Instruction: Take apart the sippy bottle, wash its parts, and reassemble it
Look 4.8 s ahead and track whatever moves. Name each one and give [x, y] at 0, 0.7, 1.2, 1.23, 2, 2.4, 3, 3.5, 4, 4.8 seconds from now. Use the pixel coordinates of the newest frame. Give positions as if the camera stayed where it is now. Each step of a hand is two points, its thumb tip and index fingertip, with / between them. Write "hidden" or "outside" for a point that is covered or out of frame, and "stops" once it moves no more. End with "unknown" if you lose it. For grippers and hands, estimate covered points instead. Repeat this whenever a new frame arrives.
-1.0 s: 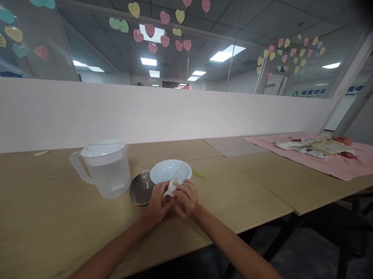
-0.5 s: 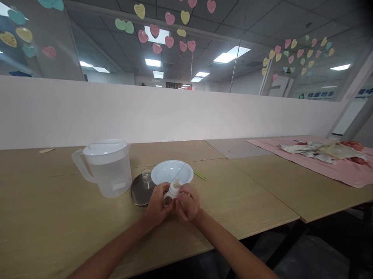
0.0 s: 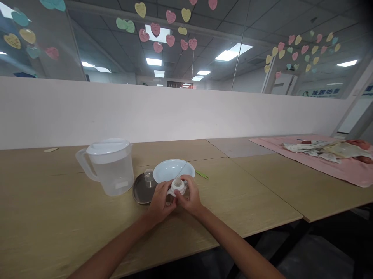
left hand: [175, 198]/[176, 182] [177, 200]/[177, 180] [178, 200]/[175, 178] [178, 200]/[175, 178] [177, 201]/[174, 185] [177, 200]/[178, 182] [177, 199]/[175, 178] [175, 200]/[175, 180] [155, 178]/[152, 166] [151, 174]/[145, 165]
right hand: [177, 192]/[180, 180] [176, 191]/[178, 181] [181, 191]/[180, 180] [180, 192]/[180, 180] [186, 193]/[186, 184] [181, 193]/[180, 181] [181, 190]/[179, 183] [175, 191]/[180, 183] [176, 191]/[179, 182] [177, 194]/[183, 178]

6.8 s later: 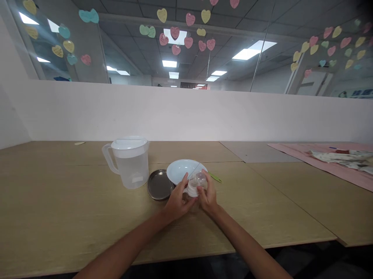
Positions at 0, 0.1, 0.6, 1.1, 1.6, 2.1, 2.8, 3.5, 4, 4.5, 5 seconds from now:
clear dome cap: [200, 181] [206, 178] [204, 169] [196, 173] [190, 173] stops
white screw collar ring: [194, 188] [194, 187] [193, 187] [192, 186] [192, 187] [194, 185] [194, 187] [194, 187] [206, 156] [198, 158] [194, 163]
silicone nipple with weighted straw: [195, 184] [195, 184] [194, 182] [192, 182] [193, 182] [194, 181] [194, 182] [194, 187] [205, 157] [197, 159] [194, 163]
right hand: [199, 187]/[203, 172] [202, 186]/[209, 171] [204, 174]/[208, 163] [198, 180]/[192, 176] [193, 189]/[191, 183] [195, 189]/[192, 185] [203, 183]/[200, 174] [194, 194]/[192, 181] [210, 158]/[209, 151] [200, 158]/[198, 156] [193, 164]/[196, 159]

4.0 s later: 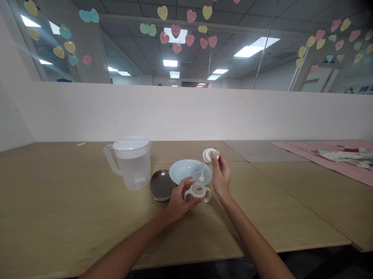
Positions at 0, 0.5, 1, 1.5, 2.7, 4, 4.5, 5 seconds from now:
white screw collar ring: [210, 156] [201, 159] [197, 164] [193, 168] [204, 169] [201, 178] stops
silicone nipple with weighted straw: [209, 157] [200, 159] [197, 164] [194, 163] [205, 164] [198, 177] stops
left hand: [201, 201]/[193, 179] [201, 201]/[194, 179] [201, 200]/[194, 179] [201, 200]/[195, 180] [199, 199]/[196, 182] [155, 170]/[145, 161] unknown
right hand: [214, 158]/[213, 151] [203, 158]/[201, 156] [196, 164]/[199, 159] [195, 165]/[193, 162] [205, 159]/[204, 165] [201, 169]/[203, 174] [209, 166]/[207, 171] [209, 166]/[207, 171]

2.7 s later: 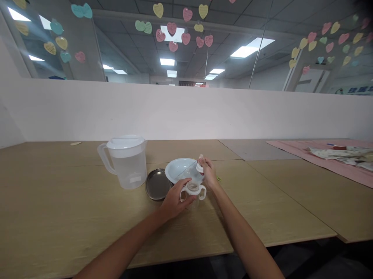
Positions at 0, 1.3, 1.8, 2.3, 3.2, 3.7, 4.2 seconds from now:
white screw collar ring: [200, 167] [197, 176] stops
silicone nipple with weighted straw: [200, 163] [194, 176] stops
clear pitcher with white lid: [128, 162] [128, 162] [130, 161] [132, 160] [150, 157] [151, 158] [153, 158]
left hand: [194, 197]/[192, 181] [150, 169]/[140, 160] unknown
right hand: [200, 158]/[199, 164] [197, 168]/[199, 173] [205, 165]/[203, 170] stops

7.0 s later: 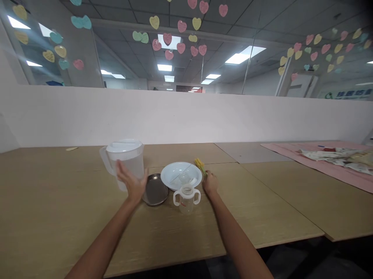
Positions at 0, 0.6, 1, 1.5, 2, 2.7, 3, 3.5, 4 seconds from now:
silicone nipple with weighted straw: [183, 179] [175, 179] [170, 178] [168, 171] [169, 175] [169, 172] [168, 171] [165, 166] [163, 166]
yellow sponge brush with green handle: [202, 168] [206, 166] [208, 163] [202, 157] [187, 168] [186, 170] [185, 170] [181, 172] [183, 175]
right hand: [208, 178]/[206, 173] [210, 177]/[211, 171] [213, 176]/[215, 170] [214, 172]/[211, 168] [205, 176]/[201, 177] [205, 176]/[202, 181] [204, 176]/[201, 180] [201, 176]/[198, 180] [203, 176]/[202, 182]

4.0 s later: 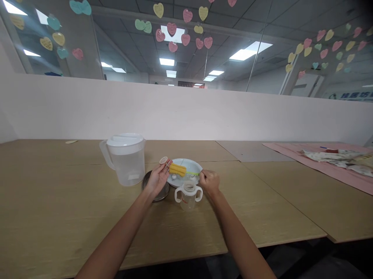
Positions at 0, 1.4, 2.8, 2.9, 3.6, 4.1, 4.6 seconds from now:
clear dome cap: [184, 175] [184, 175] [177, 173] [177, 172] [175, 168] stops
silicone nipple with weighted straw: [164, 162] [156, 169] [148, 182] stops
yellow sponge brush with green handle: [184, 171] [195, 160] [187, 172] [187, 171] [187, 168] stops
left hand: [165, 164]/[167, 160] [159, 171]/[157, 171] [175, 177]/[179, 174] [176, 178]/[179, 172] [175, 174]/[173, 162] stops
right hand: [204, 173]/[203, 179] [212, 169]/[207, 168] [202, 172]/[198, 171] [203, 171]/[199, 170] [200, 169]/[199, 170] [203, 169]/[201, 170] [203, 170]/[200, 171]

